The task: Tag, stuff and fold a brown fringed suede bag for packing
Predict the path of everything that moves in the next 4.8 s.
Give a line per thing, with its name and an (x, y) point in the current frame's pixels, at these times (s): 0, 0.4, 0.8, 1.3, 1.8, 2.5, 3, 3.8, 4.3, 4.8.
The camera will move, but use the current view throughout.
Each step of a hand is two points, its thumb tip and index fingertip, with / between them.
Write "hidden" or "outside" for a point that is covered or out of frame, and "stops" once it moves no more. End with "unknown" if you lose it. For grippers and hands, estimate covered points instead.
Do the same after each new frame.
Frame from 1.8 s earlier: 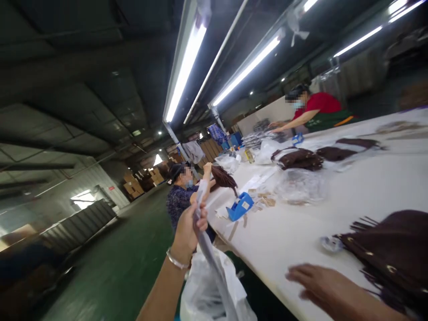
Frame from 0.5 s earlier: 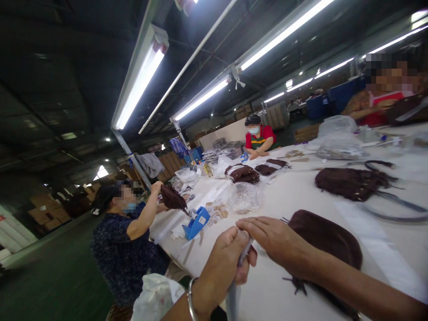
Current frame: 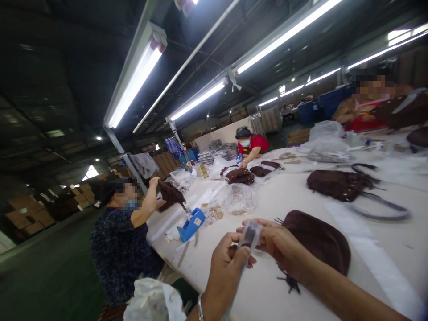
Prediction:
bag strap wrapped in translucent white sleeve: (249, 236) (258, 244) (265, 246) (260, 243) (258, 242) (241, 245) (255, 235) (259, 237) (261, 238) (259, 233)
left hand: (249, 246)/(250, 244) (254, 260)/(255, 233) (256, 257)/(265, 244) (255, 245)/(257, 247) (253, 248)/(253, 248) (242, 238)/(246, 233) (250, 251)/(250, 236) (263, 245)/(264, 239) (269, 257)/(262, 239) (261, 245)/(267, 234)
right hand: (251, 233)/(243, 226) (256, 235)/(248, 231) (260, 241)/(253, 235) (260, 233)/(249, 232) (263, 245)/(257, 223) (253, 271)/(248, 250) (253, 245)/(257, 248) (268, 242)/(255, 240) (274, 239)/(268, 245) (270, 237)/(265, 243)

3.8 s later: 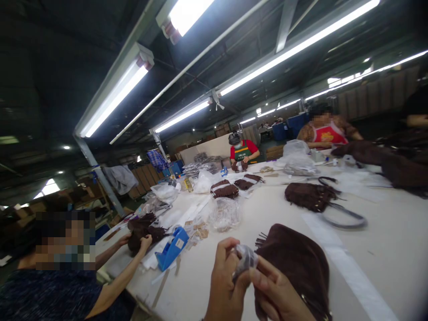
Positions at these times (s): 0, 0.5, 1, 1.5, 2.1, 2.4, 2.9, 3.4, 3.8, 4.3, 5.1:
bag strap wrapped in translucent white sleeve: (244, 259) (246, 262) (244, 256) (244, 266) (265, 306) (267, 266) (256, 249) (259, 263) (261, 264) (255, 260) (258, 280)
left hand: (248, 270)/(249, 262) (255, 284)/(248, 261) (247, 269)/(252, 256) (244, 284)/(253, 268) (270, 295)/(283, 280) (258, 256)/(263, 255) (256, 255)/(257, 254) (263, 271)/(259, 265) (257, 260)/(259, 268) (258, 265)/(258, 267) (263, 276)/(259, 279)
right hand: (253, 266)/(240, 263) (259, 262)/(253, 269) (255, 259)/(250, 267) (261, 269)/(267, 288) (269, 306)/(248, 278) (272, 261)/(262, 256) (262, 253)/(256, 249) (271, 250)/(261, 248) (258, 248)/(262, 259) (253, 247)/(251, 247) (250, 267)/(246, 255)

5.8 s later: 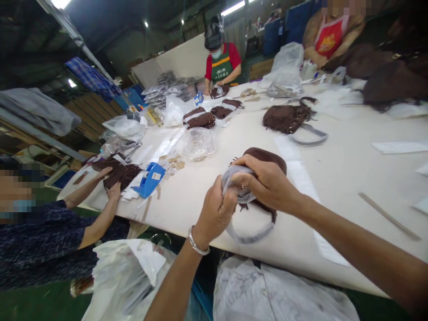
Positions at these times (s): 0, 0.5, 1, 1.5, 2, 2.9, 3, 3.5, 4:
bag strap wrapped in translucent white sleeve: (238, 183) (245, 187) (239, 189) (241, 191) (244, 192) (240, 195) (240, 195) (241, 203) (240, 193)
left hand: (235, 186)/(236, 187) (242, 185)/(244, 184) (235, 192)/(231, 186) unknown
right hand: (234, 177)/(233, 171) (242, 184)/(233, 176) (244, 176)/(237, 173) (239, 180)/(231, 175) (238, 195)/(233, 182) (236, 186)/(230, 182) (239, 183)/(233, 178) (232, 199)/(227, 185) (252, 178)/(247, 179)

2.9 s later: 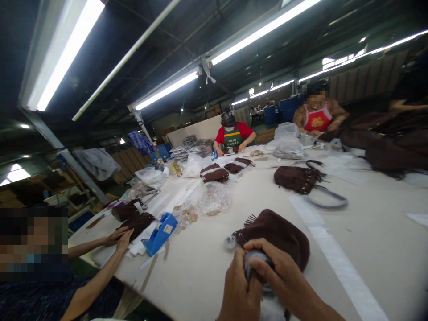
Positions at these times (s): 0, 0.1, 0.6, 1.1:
bag strap wrapped in translucent white sleeve: (257, 267) (258, 268) (259, 279) (258, 265)
left hand: (253, 265)/(251, 255) (252, 267)/(247, 256) (259, 269)/(253, 260) (260, 271)/(257, 266)
right hand: (252, 256)/(245, 249) (254, 253)/(248, 245) (250, 271)/(243, 252) (268, 247)/(263, 246)

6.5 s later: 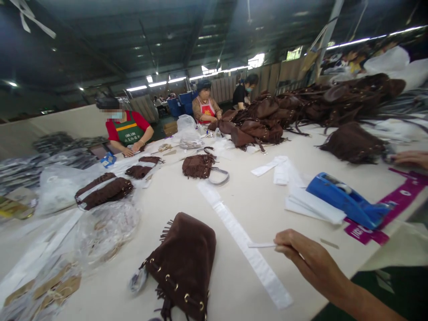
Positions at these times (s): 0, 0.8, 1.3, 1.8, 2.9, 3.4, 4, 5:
short strip of tape: (263, 245) (259, 248) outside outside outside outside outside outside
right hand: (282, 249)/(277, 247) (273, 248)/(273, 250) outside outside outside outside outside outside

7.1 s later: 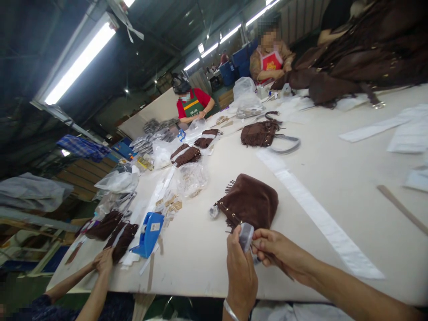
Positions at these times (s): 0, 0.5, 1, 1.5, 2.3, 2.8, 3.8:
bag strap wrapped in translucent white sleeve: (245, 238) (248, 237) (253, 234) (250, 236) (248, 242) (246, 241) (235, 243)
left hand: (245, 248)/(239, 228) (249, 247)/(244, 229) (247, 237)/(243, 225) (247, 237)/(232, 227) (246, 241)/(248, 235) (246, 240)/(244, 239) (234, 243)/(233, 243)
right hand: (252, 243)/(253, 241) (255, 243)/(251, 238) (257, 237)/(253, 237) (254, 236)/(254, 237) (255, 242)/(253, 243) (253, 240)/(255, 243) (251, 252)/(245, 254)

